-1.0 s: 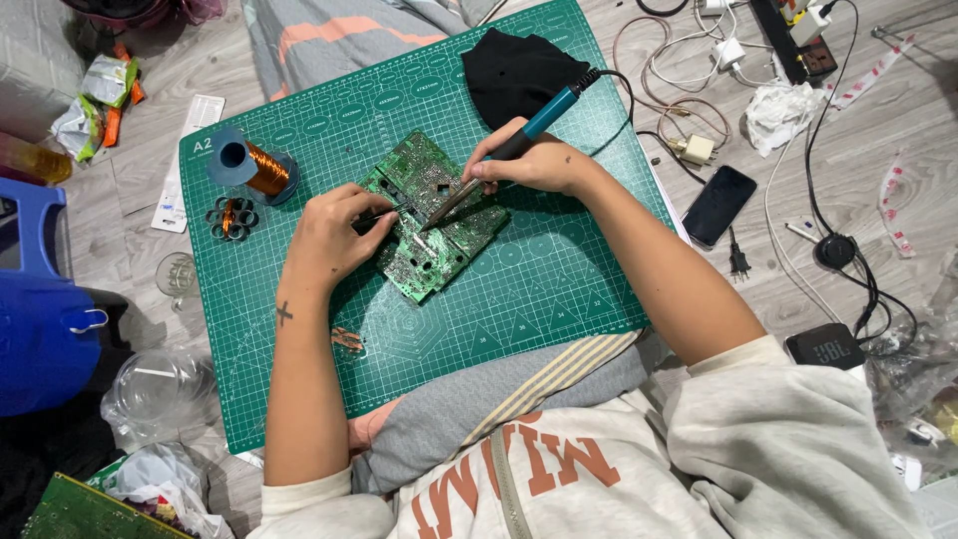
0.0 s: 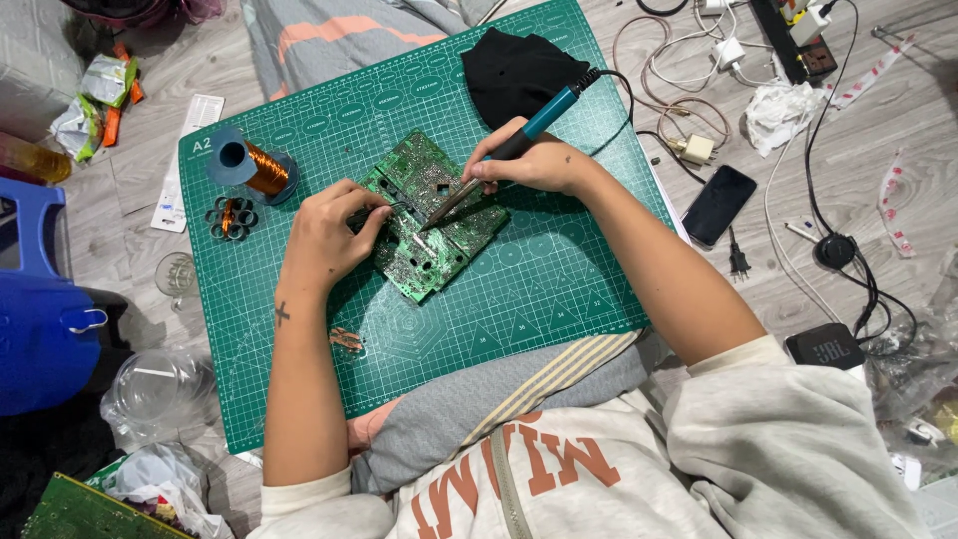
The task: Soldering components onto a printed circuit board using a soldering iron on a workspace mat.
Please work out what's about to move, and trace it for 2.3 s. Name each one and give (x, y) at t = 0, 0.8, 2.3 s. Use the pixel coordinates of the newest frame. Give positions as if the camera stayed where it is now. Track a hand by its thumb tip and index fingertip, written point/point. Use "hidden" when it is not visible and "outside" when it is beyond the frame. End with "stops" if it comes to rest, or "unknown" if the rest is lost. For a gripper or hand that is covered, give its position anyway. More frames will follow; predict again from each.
left hand: (381, 211)/(384, 210) (387, 212)/(387, 209) (394, 198)/(401, 194)

